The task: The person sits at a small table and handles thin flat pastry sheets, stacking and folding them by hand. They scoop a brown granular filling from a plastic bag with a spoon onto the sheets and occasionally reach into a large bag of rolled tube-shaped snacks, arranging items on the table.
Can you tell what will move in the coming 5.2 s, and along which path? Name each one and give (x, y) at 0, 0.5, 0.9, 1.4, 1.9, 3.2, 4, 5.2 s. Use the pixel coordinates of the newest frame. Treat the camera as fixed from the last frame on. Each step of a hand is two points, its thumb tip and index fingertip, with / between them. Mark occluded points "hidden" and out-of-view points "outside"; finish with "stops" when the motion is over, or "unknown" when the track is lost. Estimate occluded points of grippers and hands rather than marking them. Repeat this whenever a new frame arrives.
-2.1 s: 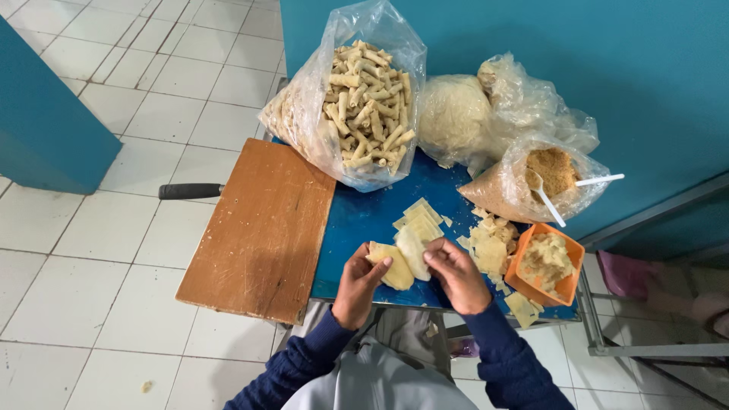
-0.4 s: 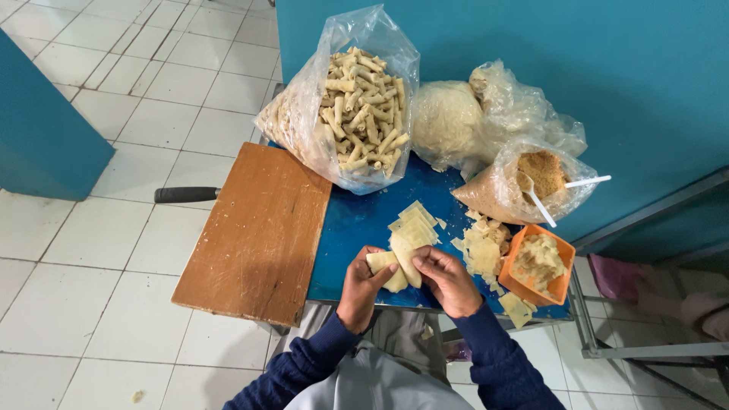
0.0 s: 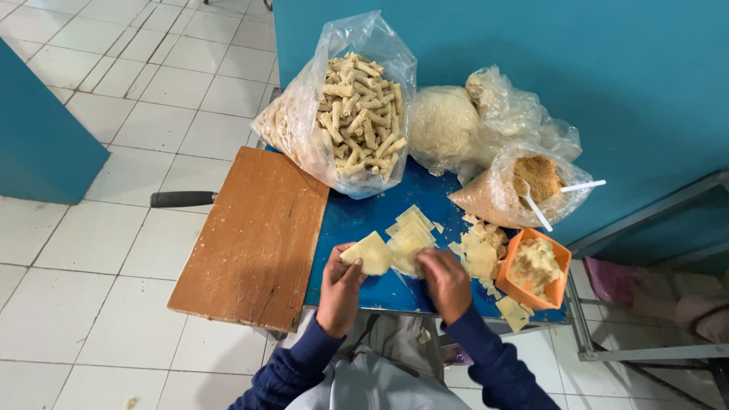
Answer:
small stack of pastry sheets: (369, 254) (381, 258) (384, 257) (391, 275) (391, 275) (366, 264) (388, 269) (362, 267)
left hand: (359, 259)/(361, 249) (368, 263)/(370, 245) (387, 268)/(387, 258) (393, 267)/(384, 270) (390, 268)/(377, 277) (355, 259)/(361, 260) (384, 272)/(377, 274) (346, 259)/(349, 265)
right hand: (425, 259)/(420, 253) (413, 280)/(413, 265) (395, 270)/(397, 261) (410, 269)/(402, 270) (410, 272)/(403, 270) (447, 267)/(447, 263) (384, 286)/(395, 274) (406, 293)/(401, 284)

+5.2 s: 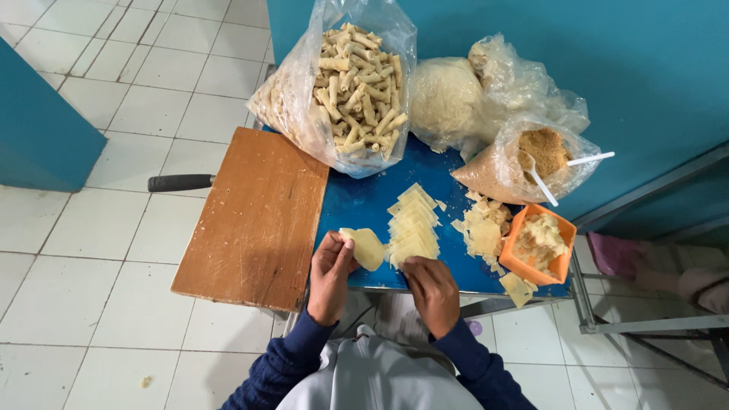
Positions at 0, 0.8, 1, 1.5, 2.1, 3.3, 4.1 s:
small stack of pastry sheets: (364, 247) (390, 262) (384, 263) (374, 259) (356, 254) (407, 268) (414, 275)
thin pastry sheet: hidden hidden (408, 258) (433, 253) (403, 256) hidden hidden
left hand: (349, 240)/(352, 245) (386, 255)/(378, 254) (383, 253)/(378, 249) (368, 250)/(361, 247) (353, 251)/(349, 240) (398, 271)/(401, 248) (402, 292)/(409, 267)
right hand: (410, 272)/(405, 263) (401, 257)/(398, 260) (424, 255)/(417, 252) (459, 250)/(446, 242) (407, 273)/(401, 264) (419, 271)/(427, 262) (500, 277)/(524, 244)

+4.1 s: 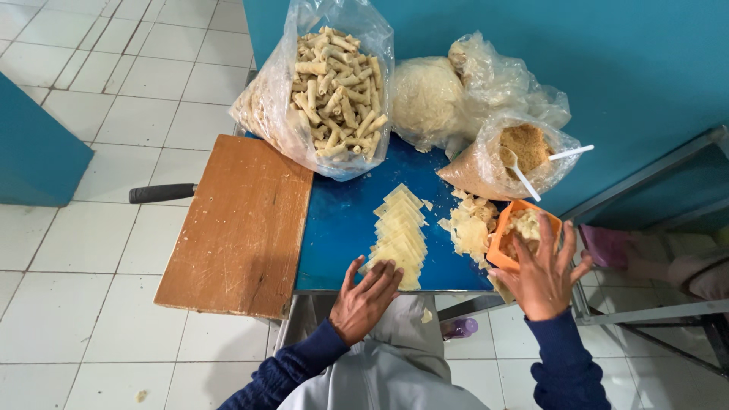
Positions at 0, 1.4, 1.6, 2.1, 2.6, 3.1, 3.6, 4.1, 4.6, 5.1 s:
left hand: (394, 294)/(400, 267) (396, 294)/(395, 269) (395, 294)/(395, 269) (393, 293)/(396, 268) (396, 282)/(394, 249) (402, 265)/(396, 240) (403, 262)/(396, 239) (402, 259)/(396, 243) (407, 252)/(396, 236) (411, 248)/(396, 231)
right hand: (492, 274)/(514, 239) (427, 275)/(409, 258) (440, 273)/(416, 259) (444, 272)/(399, 256) (442, 261)/(402, 244) (440, 249)/(415, 236) (438, 250)/(405, 225) (442, 249)/(405, 233) (438, 230)/(402, 207) (428, 219)/(394, 192)

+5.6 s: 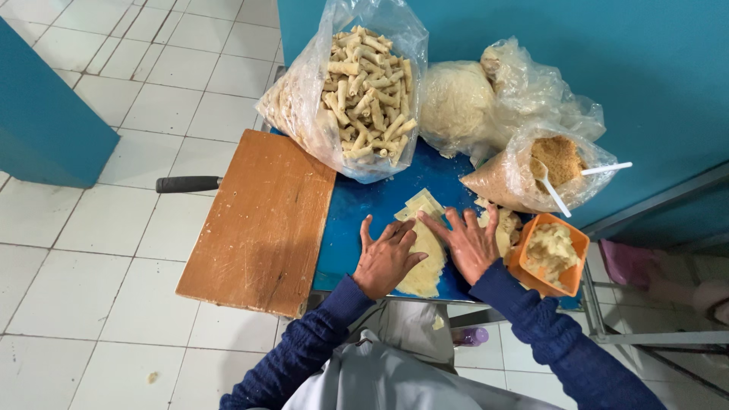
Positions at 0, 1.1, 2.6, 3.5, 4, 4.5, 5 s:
left hand: (426, 255)/(413, 238) (420, 247)/(408, 240) (404, 289)/(411, 273) (392, 296)/(405, 270) (405, 294)/(408, 269) (409, 296)/(409, 272) (415, 286)/(406, 273)
right hand: (457, 227)/(418, 206) (487, 238)/(469, 204) (534, 281)/(537, 282) (461, 276)/(437, 254) (449, 255)/(410, 235) (464, 256)/(423, 235) (456, 240)/(419, 224)

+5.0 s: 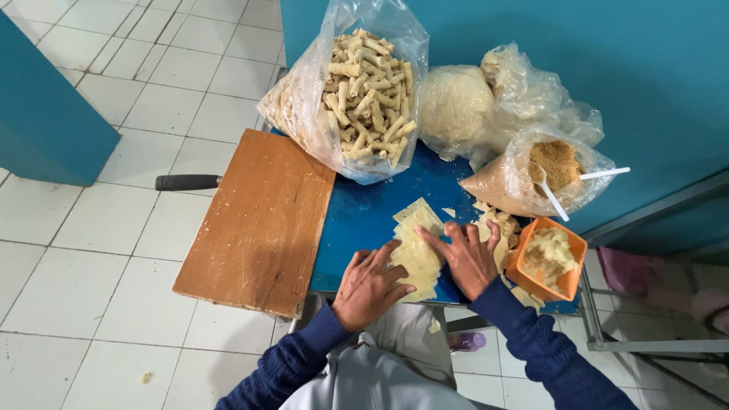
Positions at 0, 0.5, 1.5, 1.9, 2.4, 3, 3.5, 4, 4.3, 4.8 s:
left hand: (413, 289)/(404, 276) (412, 248)/(409, 232) (399, 295)/(404, 267) (403, 304)/(410, 275) (404, 303)/(410, 274) (400, 304)/(408, 276) (407, 296)/(408, 277) (394, 286)/(409, 273) (401, 285)/(400, 269) (392, 284)/(380, 270)
right hand: (454, 243)/(418, 227) (452, 239)/(423, 215) (498, 278)/(492, 256) (445, 277)/(405, 251) (468, 281)/(422, 261) (426, 319)/(424, 277) (506, 265)/(503, 255) (566, 202)/(565, 196) (564, 211)/(561, 201) (577, 210)/(575, 201)

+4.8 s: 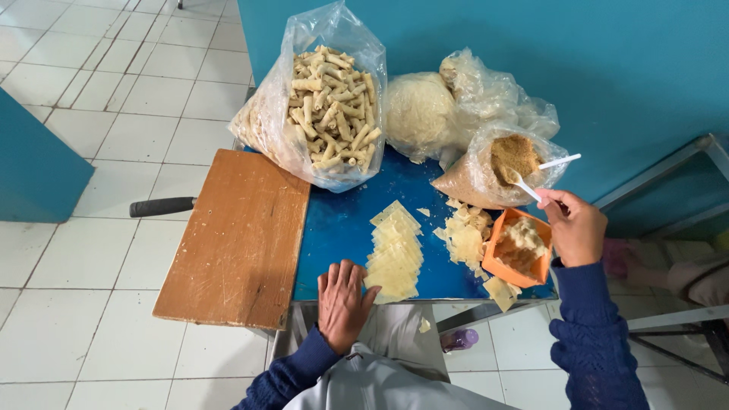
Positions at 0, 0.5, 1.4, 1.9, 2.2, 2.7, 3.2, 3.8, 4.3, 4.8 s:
white plastic spoon: (523, 184) (487, 221) (401, 291) (402, 291) (407, 290) (527, 207) (513, 183) stops
left hand: (378, 288)/(365, 276) (374, 284)/(372, 283) (375, 283)/(375, 270) (377, 305)/(378, 276) (376, 304)/(380, 281) (377, 309)/(381, 277) (375, 306)/(379, 278) (378, 304)/(380, 279) stops
right hand: (546, 199)/(542, 191) (514, 242)/(506, 229) (429, 318)/(421, 297) (433, 313)/(422, 296) (437, 307)/(427, 293) (551, 233)/(553, 222) (451, 268)/(447, 262) (408, 308)/(408, 289) (409, 315)/(410, 302) (404, 310)/(407, 291)

